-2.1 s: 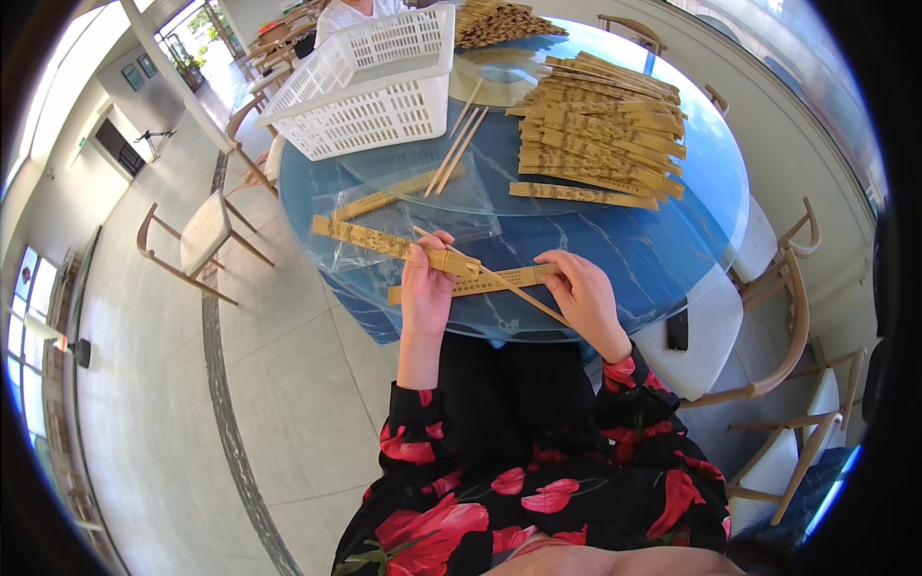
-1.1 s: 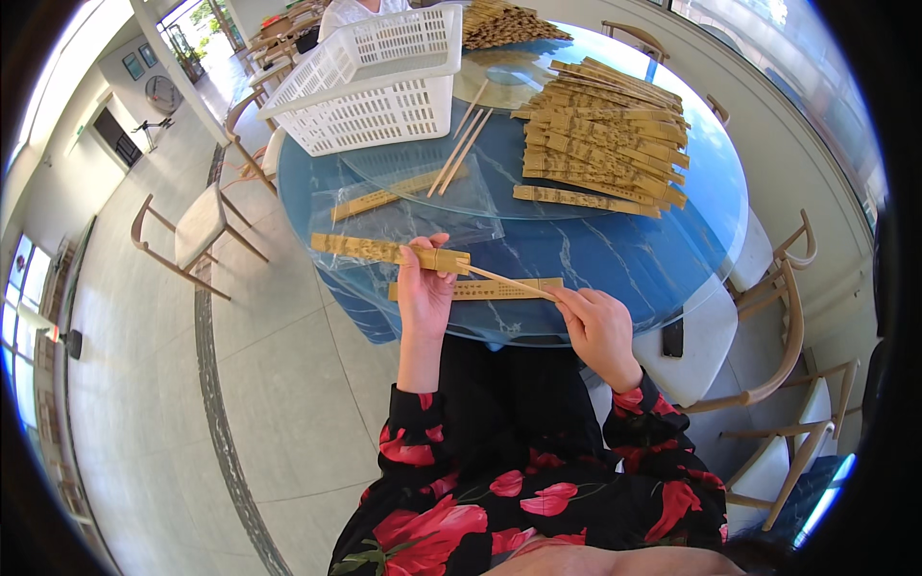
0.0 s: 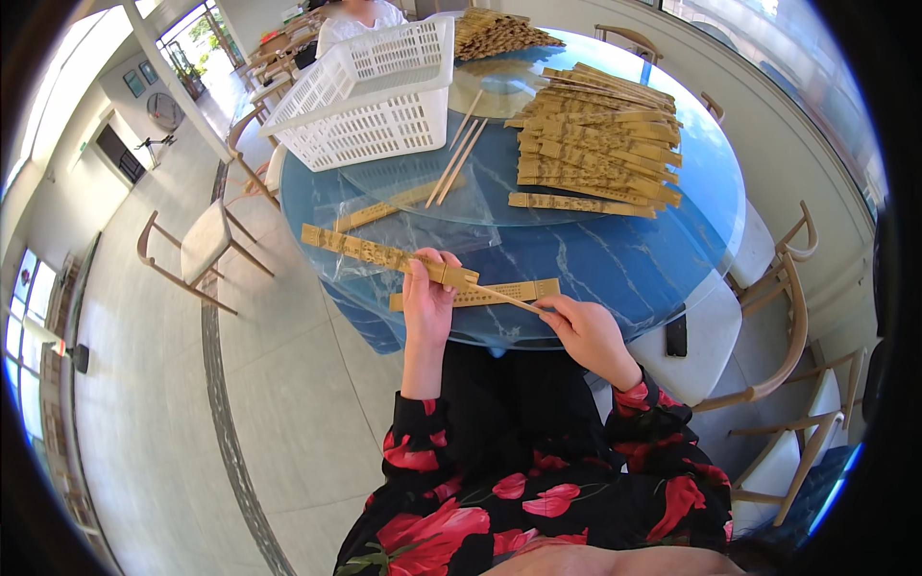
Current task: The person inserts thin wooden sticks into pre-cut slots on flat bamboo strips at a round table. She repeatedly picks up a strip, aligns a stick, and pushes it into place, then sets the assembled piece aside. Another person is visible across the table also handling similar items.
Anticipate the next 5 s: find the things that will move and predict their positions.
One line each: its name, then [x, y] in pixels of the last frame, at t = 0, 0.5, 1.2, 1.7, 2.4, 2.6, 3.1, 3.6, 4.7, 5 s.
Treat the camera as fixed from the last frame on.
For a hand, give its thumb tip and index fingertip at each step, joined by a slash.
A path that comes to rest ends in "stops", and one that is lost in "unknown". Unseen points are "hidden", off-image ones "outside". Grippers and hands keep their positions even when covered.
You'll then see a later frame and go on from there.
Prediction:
printed tan paper chopstick sleeve: [389, 258] [400, 252] [426, 280] [423, 305] [540, 216] [608, 117] hidden hidden hidden hidden
printed tan paper chopstick sleeve: [475, 295] [475, 295] [475, 295] [475, 295] [475, 295] [475, 295] [475, 295] [481, 288] [404, 282] [407, 263]
left hand: [406, 260]/[433, 260] [414, 257]/[437, 258] [412, 270]/[442, 256] [377, 282]/[403, 275] [436, 331]/[449, 316] [419, 359]/[431, 349] [470, 345]/[470, 334] [470, 301]/[470, 290] [398, 268]/[400, 262] [435, 268]/[429, 241]
right hand: [542, 317]/[539, 307] [479, 305]/[483, 287] [500, 348]/[507, 358] [496, 376]/[490, 372] [634, 222]/[619, 225] [663, 128]/[653, 132] [571, 145]/[561, 137] [491, 255]/[485, 250] [493, 268]/[481, 266] [496, 260]/[492, 263]

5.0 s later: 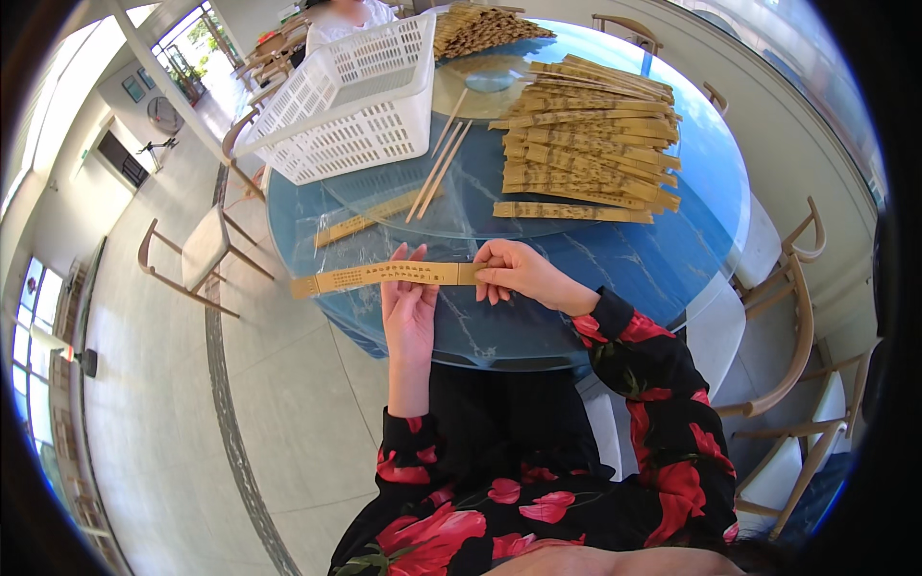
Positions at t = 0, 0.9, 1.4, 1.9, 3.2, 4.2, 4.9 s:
printed tan paper chopstick sleeve: [392, 272] [405, 294] [416, 273] [411, 285] [418, 297] [408, 292] [393, 297]
thin wooden chopstick: [445, 168] [445, 168] [445, 168] [445, 168] [445, 168] [448, 168] [532, 217]
left hand: [415, 280]/[410, 252] [415, 290]/[407, 290] [451, 291]/[436, 255] [446, 287]/[440, 267] [478, 306]/[467, 283] [471, 292]/[460, 274] [444, 291]/[434, 273]
right hand: [478, 271]/[474, 274] [497, 244]/[483, 247] [485, 264]/[481, 267] [479, 284]/[474, 290] [479, 294]/[478, 299] [439, 207]/[432, 205] [611, 169]/[605, 169]

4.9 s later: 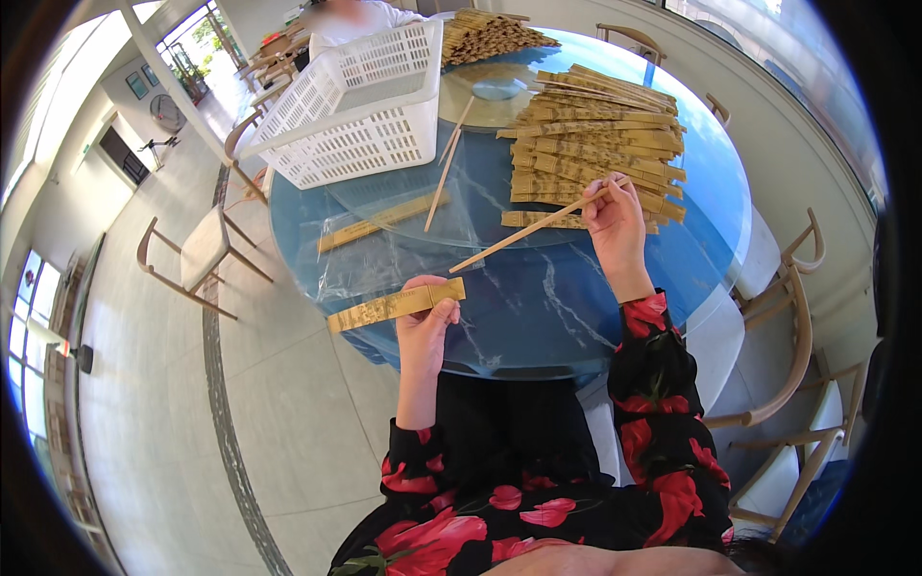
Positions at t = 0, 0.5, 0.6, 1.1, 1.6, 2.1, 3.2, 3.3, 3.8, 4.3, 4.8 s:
thin wooden chopstick: [537, 226] [539, 235] [528, 238] [516, 256] [453, 296] [465, 283] hidden hidden hidden hidden hidden
thin wooden chopstick: [442, 180] [442, 180] [442, 180] [442, 180] [442, 180] [442, 180] [442, 180] [442, 180] [445, 184] [626, 162] [571, 230]
left hand: [448, 299]/[438, 280] [443, 298]/[431, 280] [438, 296]/[424, 275] [437, 296]/[418, 268] [458, 300]/[453, 266] [407, 290]/[422, 282] [441, 289]/[450, 281] [426, 286]/[437, 278] [414, 283]/[425, 275] [411, 287]/[420, 277] [406, 295]/[416, 285]
right hand: [617, 180]/[611, 180] [605, 187]/[601, 188] [599, 190]/[594, 191] [573, 227]/[565, 230] [499, 282]/[505, 291] [533, 262]/[499, 266] [498, 256]/[482, 255] [480, 233]/[469, 225] [446, 198]/[434, 188] [579, 149]/[557, 141] [517, 239]/[515, 248]

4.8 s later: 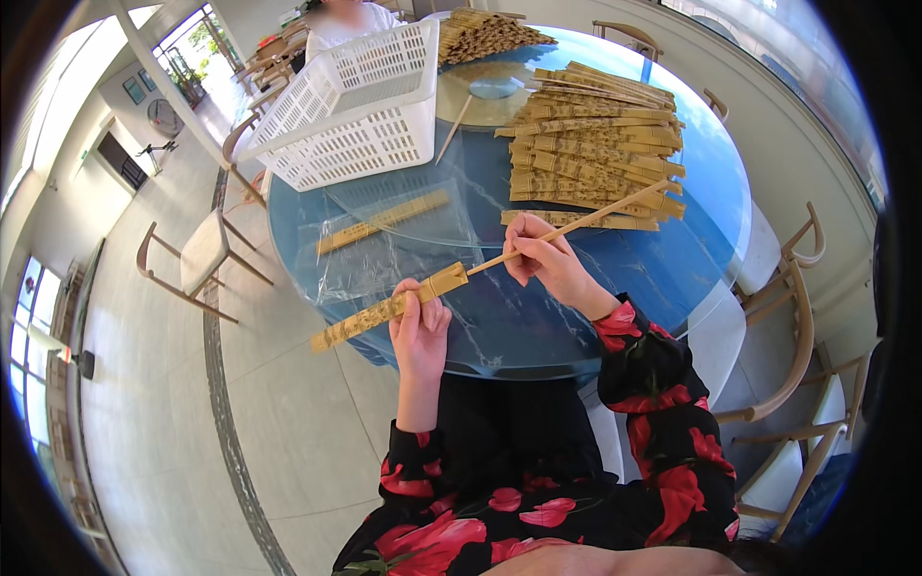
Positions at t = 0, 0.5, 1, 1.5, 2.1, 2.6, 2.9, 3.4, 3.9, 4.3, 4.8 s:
printed tan paper chopstick sleeve: [390, 308] [391, 308] [396, 305] [392, 306] [394, 301] [390, 301] [399, 292] [402, 287] [399, 281] [380, 289] [463, 203]
thin wooden chopstick: [569, 228] [568, 237] [550, 250] [530, 238] [476, 277] [451, 282] hidden hidden hidden hidden hidden
left hand: [406, 295]/[415, 285] [404, 295]/[414, 285] [420, 294]/[428, 283] [406, 294]/[416, 283] [409, 295]/[421, 283] [400, 294]/[412, 283] [430, 292]/[441, 284] [431, 292]/[442, 285] [432, 288]/[446, 284] [457, 292]/[475, 275] [463, 288]/[471, 264]
right hand: [516, 238]/[514, 247] [510, 248]/[508, 254] [483, 267]/[483, 271] [541, 208]/[525, 218] [511, 252]/[466, 249] [521, 243]/[485, 250] [483, 289]/[456, 285] [482, 301]/[454, 294] [479, 302]/[457, 281] [477, 288]/[469, 279] [564, 199]/[557, 209]

